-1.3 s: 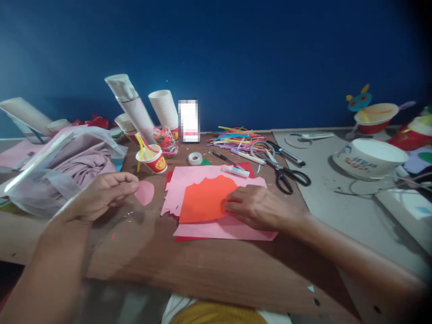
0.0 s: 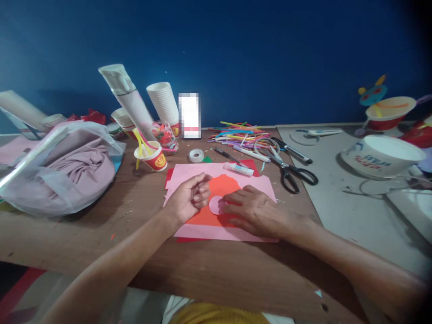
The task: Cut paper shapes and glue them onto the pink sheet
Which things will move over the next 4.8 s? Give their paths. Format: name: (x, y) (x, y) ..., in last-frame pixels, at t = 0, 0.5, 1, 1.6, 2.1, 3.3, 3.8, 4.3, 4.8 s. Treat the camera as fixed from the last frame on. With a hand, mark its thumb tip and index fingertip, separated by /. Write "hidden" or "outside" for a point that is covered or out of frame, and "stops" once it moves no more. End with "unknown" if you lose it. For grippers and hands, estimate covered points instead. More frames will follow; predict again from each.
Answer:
white glue stick: (239, 168) (239, 168) (239, 168) (239, 168) (239, 168) (231, 174) (228, 178) (220, 183) (228, 178)
left hand: (206, 176)/(209, 180) (193, 170)/(210, 175) (207, 179)/(214, 181) (215, 186)/(217, 187) (205, 182)/(207, 185) (206, 177)/(204, 178) (208, 176)/(209, 174) (214, 179)/(214, 177) (192, 168)/(193, 170)
right hand: (229, 217)/(226, 211) (216, 198)/(212, 201) (214, 192)/(213, 197) (219, 185)/(225, 192) (226, 186)/(231, 192) (235, 170)/(238, 171) (227, 179)/(228, 175) (220, 186)/(217, 182) (224, 179)/(220, 174)

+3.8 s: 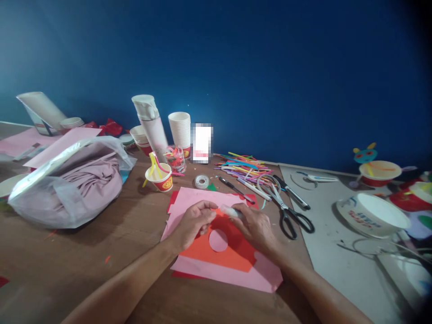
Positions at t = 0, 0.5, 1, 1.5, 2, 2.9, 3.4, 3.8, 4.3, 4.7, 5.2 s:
white glue stick: (232, 213) (224, 219) (232, 214) (229, 215) (221, 213) (221, 217) (221, 215) (221, 218) (220, 215) (220, 217) (221, 220)
left hand: (215, 214)/(216, 209) (221, 219)/(220, 214) (201, 202)/(200, 202) (214, 212)/(214, 204) (210, 207)/(209, 206) (213, 211)/(210, 212) (215, 212)/(211, 211) (217, 215)/(214, 214) (214, 212)/(211, 212) (215, 215)/(212, 214) (217, 218)/(216, 215)
right hand: (232, 217)/(232, 210) (225, 225)/(221, 218) (230, 218)/(226, 211) (230, 222)/(226, 211) (231, 221)/(230, 216) (229, 225)/(230, 232) (231, 218)/(231, 228) (235, 213)/(238, 242) (231, 219)/(232, 229) (236, 212)/(235, 235) (235, 212)/(239, 241)

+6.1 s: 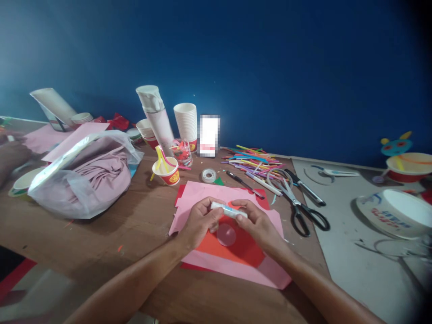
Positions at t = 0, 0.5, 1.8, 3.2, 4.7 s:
white glue stick: (229, 211) (263, 200) (266, 201) (240, 234) (235, 235)
left hand: (222, 209)/(223, 208) (217, 203)/(223, 201) (226, 236)/(248, 227) (220, 254)/(217, 254) (217, 252)/(217, 252)
right hand: (235, 214)/(232, 206) (270, 197)/(264, 195) (272, 195)/(264, 195) (235, 238)/(233, 230) (229, 238)/(229, 231)

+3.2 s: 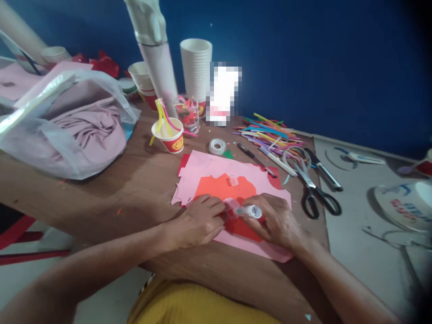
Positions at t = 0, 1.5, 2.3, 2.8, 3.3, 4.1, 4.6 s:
white glue stick: (249, 212) (242, 211) (242, 211) (241, 209) stops
right hand: (244, 215)/(242, 207) (235, 213)/(236, 206) (236, 215)/(238, 208) (235, 214)/(236, 206) (235, 215)/(238, 208) stops

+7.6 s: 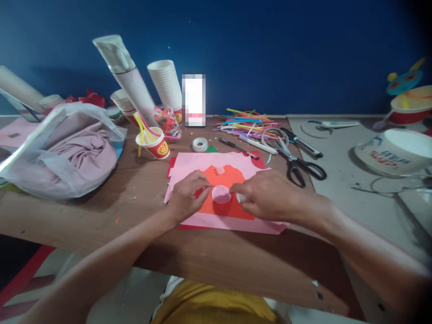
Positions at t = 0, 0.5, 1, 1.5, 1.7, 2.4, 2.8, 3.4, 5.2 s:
white glue stick: (241, 196) (237, 208) (236, 208) (236, 207) (236, 207) (230, 202) (230, 202) (266, 168) (297, 126)
left hand: (210, 189)/(214, 189) (213, 191)/(216, 193) (214, 192)/(217, 192) (213, 194)/(214, 195) (212, 199)/(214, 198) (212, 199)/(213, 197) (214, 200)/(213, 199) (218, 205)/(218, 196) (188, 225)/(191, 230)
right hand: (244, 192)/(240, 196) (242, 205)/(235, 204) (242, 202)/(239, 207) (242, 204)/(243, 209) (243, 203)/(237, 204) (235, 197)/(226, 194) (234, 198)/(228, 196) (254, 176)/(237, 164) (309, 104)/(296, 120)

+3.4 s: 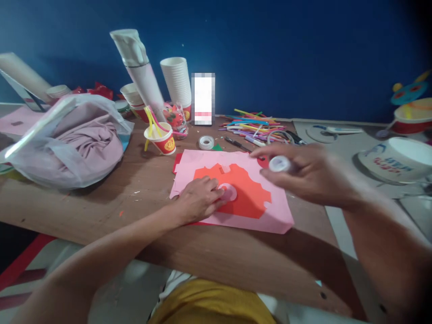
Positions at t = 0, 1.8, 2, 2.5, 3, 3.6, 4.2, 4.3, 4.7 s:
white glue stick: (278, 165) (313, 124) (324, 117) (349, 104) (346, 107) (328, 116) (288, 137) stops
left hand: (224, 202)/(223, 194) (200, 217)/(200, 223) (208, 161)/(210, 166) (228, 178)/(230, 181) (241, 180)/(242, 177) (245, 173)/(243, 175) (229, 200)/(235, 205) (228, 199)/(236, 202) (242, 215)/(245, 219)
right hand: (265, 173)/(249, 160) (327, 103)/(313, 117) (350, 86)/(327, 109) (380, 72)/(353, 94) (374, 75)/(349, 97) (348, 87)/(330, 108) (296, 118)/(286, 130) (293, 120)/(285, 132) (293, 120)/(284, 134)

